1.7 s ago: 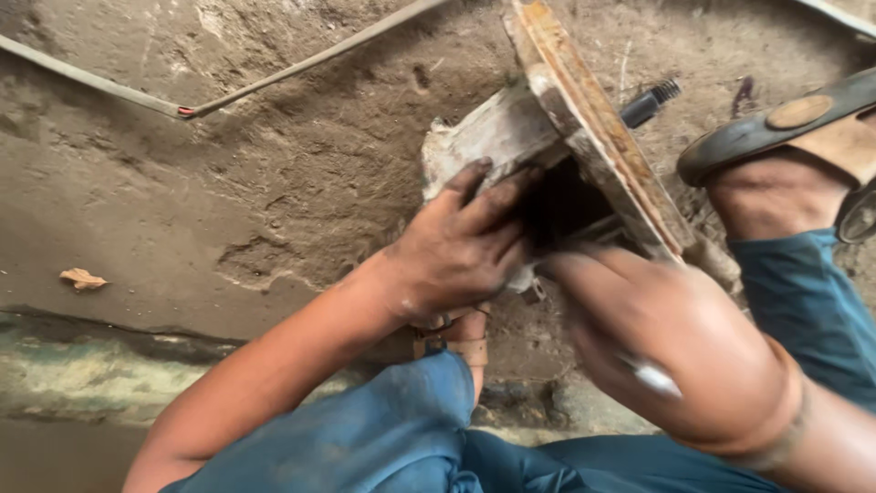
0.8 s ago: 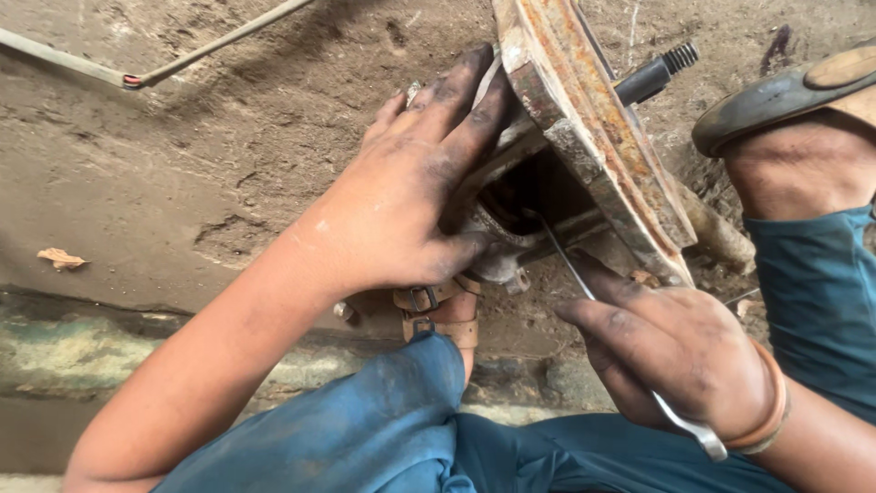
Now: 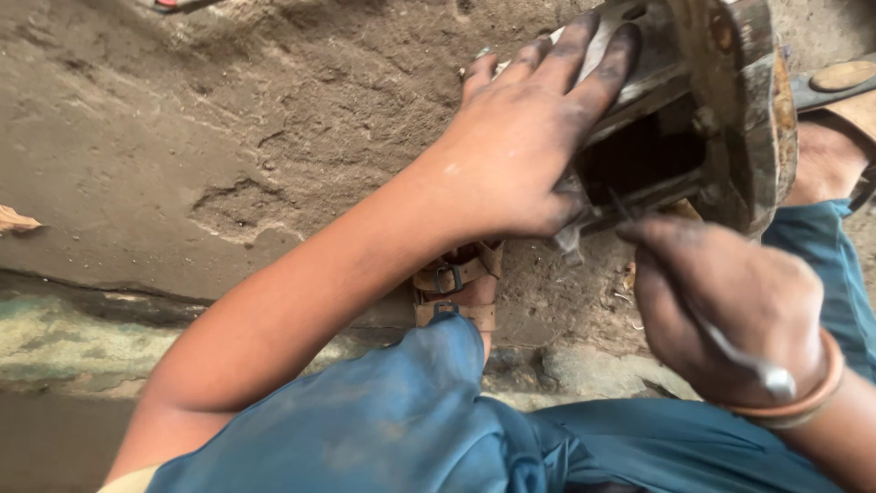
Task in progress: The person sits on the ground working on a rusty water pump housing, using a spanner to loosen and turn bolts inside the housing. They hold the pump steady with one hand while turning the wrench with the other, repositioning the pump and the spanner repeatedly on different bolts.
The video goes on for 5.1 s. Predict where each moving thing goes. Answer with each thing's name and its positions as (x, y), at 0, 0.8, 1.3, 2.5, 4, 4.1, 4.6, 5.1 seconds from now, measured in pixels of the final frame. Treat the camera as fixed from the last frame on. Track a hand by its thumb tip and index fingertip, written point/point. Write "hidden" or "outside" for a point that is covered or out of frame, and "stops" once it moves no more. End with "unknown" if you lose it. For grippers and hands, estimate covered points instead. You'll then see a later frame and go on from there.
rusty water pump housing with rotor shaft: (637, 123) (615, 123) (615, 125) (612, 120) (602, 108) (611, 112) (597, 132) (583, 138)
silver ring spanner: (691, 308) (726, 261) (684, 295) (732, 310) (712, 196) (768, 282) (654, 306) (645, 314)
left hand: (565, 210)/(621, 34) (552, 200)/(598, 24) (551, 202)/(590, 28) (527, 201)/(589, 25) (536, 189)/(601, 23) (538, 193)/(599, 28) (534, 206)/(558, 18) (515, 207)/(540, 58)
right hand: (648, 252)/(636, 230) (665, 226)/(646, 192) (654, 284)/(638, 256) (677, 265)/(660, 236) (673, 178)/(647, 197) (707, 221)/(666, 205) (637, 306)/(627, 271) (617, 297)/(605, 260)

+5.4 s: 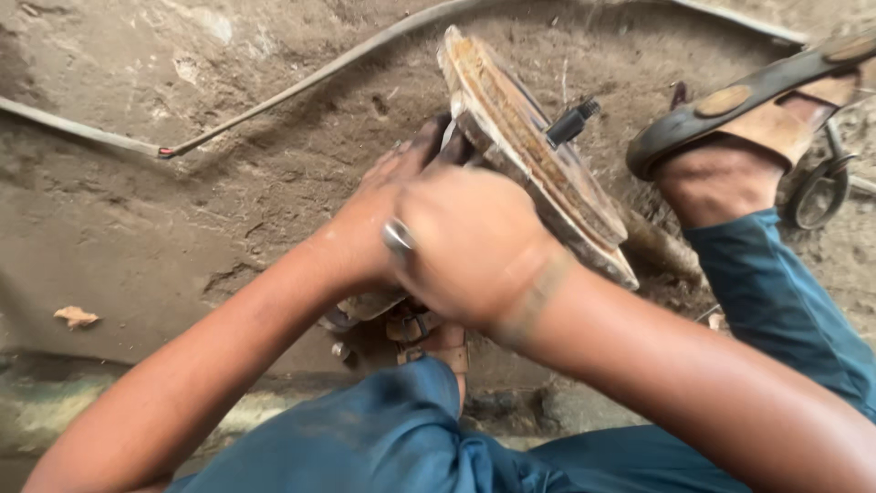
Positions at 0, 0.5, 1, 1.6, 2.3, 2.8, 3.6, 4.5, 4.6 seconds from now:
rusty water pump housing with rotor shaft: (500, 157) (487, 196) (478, 203) (492, 196) (500, 158) (489, 192) (517, 181) (477, 178) (477, 165)
silver ring spanner: (401, 240) (582, 340) (568, 336) (553, 346) (444, 215) (573, 328) (571, 326) (526, 76) (527, 55)
left hand: (459, 283)/(462, 135) (445, 256)/(447, 129) (441, 265)/(442, 134) (453, 258)/(446, 120) (460, 248)/(460, 118) (452, 254)/(456, 121) (495, 227)/(477, 104) (384, 180)/(375, 110) (353, 233)/(335, 177)
right hand: (401, 231)/(420, 226) (556, 321)/(541, 283) (555, 333)/(537, 300) (527, 322)/(512, 288) (427, 215)/(448, 193) (550, 312)/(528, 282) (545, 287)/(528, 274) (499, 122)/(496, 127) (505, 106)/(508, 123)

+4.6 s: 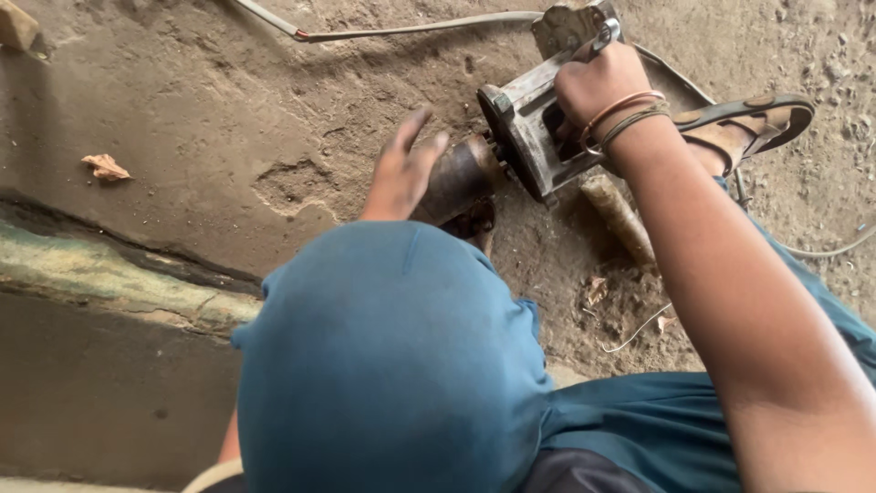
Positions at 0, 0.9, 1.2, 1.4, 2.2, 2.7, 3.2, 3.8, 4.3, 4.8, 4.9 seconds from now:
rusty water pump housing with rotor shaft: (541, 116) (530, 121) (532, 113) (538, 111) (555, 128) (559, 127) (561, 128) (566, 84) (542, 132) (521, 145) (522, 146)
silver ring spanner: (602, 38) (593, 45) (573, 79) (552, 102) (610, 223) (614, 203) (608, 198) (525, 89) (618, 197) (585, 226) (585, 225)
left hand: (444, 136)/(426, 103) (425, 192)/(404, 152) (467, 170)/(436, 116) (508, 178)/(500, 69) (511, 184)/(516, 83) (525, 192)/(525, 75) (533, 181)/(532, 71) (516, 177)/(521, 110) (508, 180)/(514, 78) (491, 182)/(486, 80) (495, 178)/(493, 74)
right hand: (578, 70)/(572, 89) (567, 74)/(563, 81) (556, 103)/(554, 123) (547, 117)/(553, 130) (592, 215)/(581, 197) (579, 170)/(573, 163) (578, 171)/(569, 168) (525, 84)/(529, 117) (601, 174)/(594, 155) (571, 226)/(568, 192) (569, 223)/(568, 189)

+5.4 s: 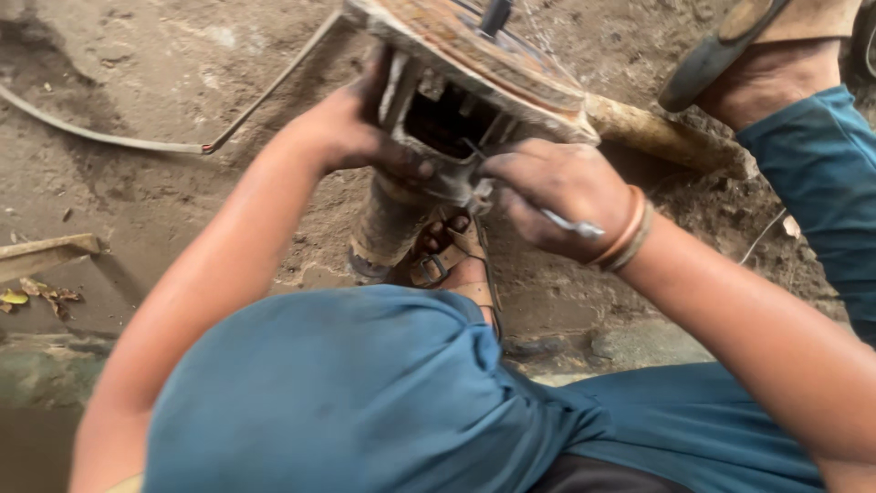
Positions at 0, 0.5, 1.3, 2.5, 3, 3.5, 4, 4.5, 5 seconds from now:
rusty water pump housing with rotor shaft: (449, 116) (461, 87) (469, 78) (427, 106) (441, 113) (435, 116) (447, 99) (449, 111) (436, 116)
silver ring spanner: (534, 203) (506, 167) (506, 125) (395, 77) (506, 159) (480, 166) (488, 163) (506, 151) (485, 165)
left hand: (414, 167)/(378, 37) (449, 157)/(406, 9) (464, 146)/(427, 10) (420, 122)/(427, 65) (423, 168)/(389, 41) (406, 168)/(389, 36) (377, 118)/(405, 33) (389, 138)/(402, 45) (402, 167)/(389, 53)
right hand: (512, 187)/(492, 169) (479, 149)/(466, 136) (467, 112)/(465, 114) (423, 103)/(438, 105) (481, 141)/(481, 148) (460, 159)/(453, 140) (466, 143)/(450, 140) (478, 149)/(466, 120) (459, 156)/(444, 132)

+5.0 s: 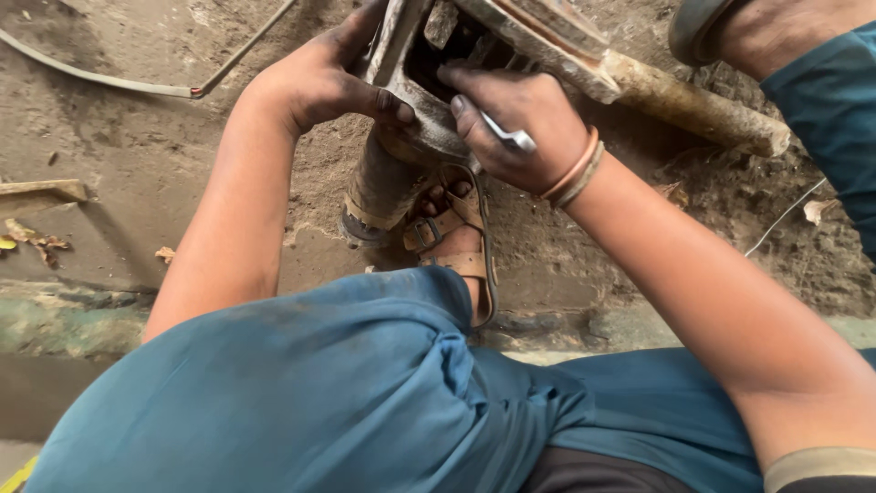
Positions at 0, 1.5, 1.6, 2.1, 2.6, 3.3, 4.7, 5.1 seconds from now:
rusty water pump housing with rotor shaft: (441, 66) (464, 32) (450, 25) (429, 28) (408, 41) (448, 25) (439, 56) (445, 55)
silver ring spanner: (490, 120) (490, 51) (507, 13) outside outside (508, 130) (688, 38) (635, 148)
left hand: (401, 120)/outside (453, 80)/outside (433, 72)/outside (436, 190)/(364, 121) (439, 112)/outside (420, 134)/(353, 12) (421, 195)/(356, 130) (345, 143)/(317, 65)
right hand: (463, 107)/(447, 80) (440, 35)/(441, 42) (457, 8)/(451, 22) outside outside (489, 123)/(477, 97) (556, 47)/outside (546, 124)/(554, 81)

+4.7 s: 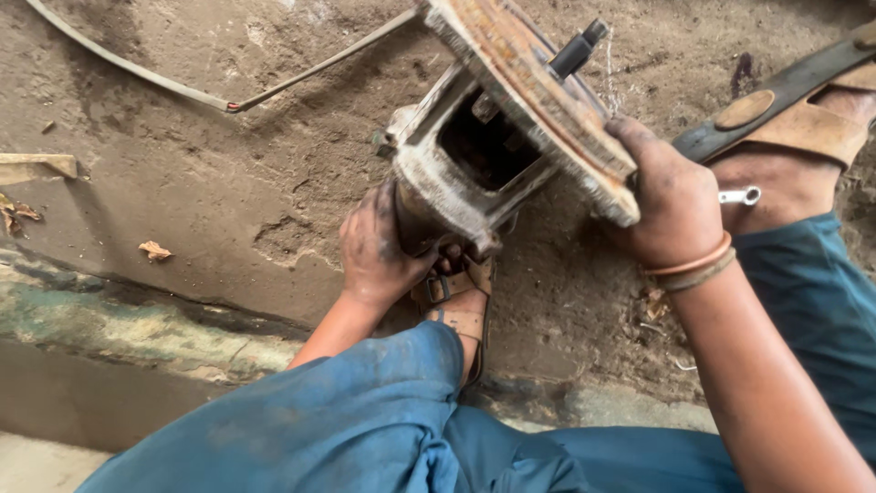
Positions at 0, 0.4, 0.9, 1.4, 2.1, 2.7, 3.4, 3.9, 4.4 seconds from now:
rusty water pump housing with rotor shaft: (486, 137) (491, 136) (458, 82) (454, 102) (486, 113) (512, 176) (494, 125) (480, 121) (478, 177)
silver ring spanner: (719, 197) (644, 261) (622, 240) (569, 192) (584, 228) (649, 309) (607, 255) (686, 225) (655, 314)
left hand: (433, 250)/(387, 181) (371, 187)/(368, 120) (358, 139)/(351, 41) (363, 213)/(334, 129) (385, 209)/(354, 132) (391, 222)/(391, 147) (467, 230)/(451, 194) (464, 217)/(467, 202) (438, 198)/(432, 198)
right hand: (599, 165)/(606, 122) (567, 216)/(584, 181) (527, 221)/(567, 163) (575, 184)/(584, 133) (566, 204)/(583, 173) (570, 252)/(611, 215) (559, 239)/(614, 168) (568, 207)/(600, 178) (523, 257)/(581, 249)

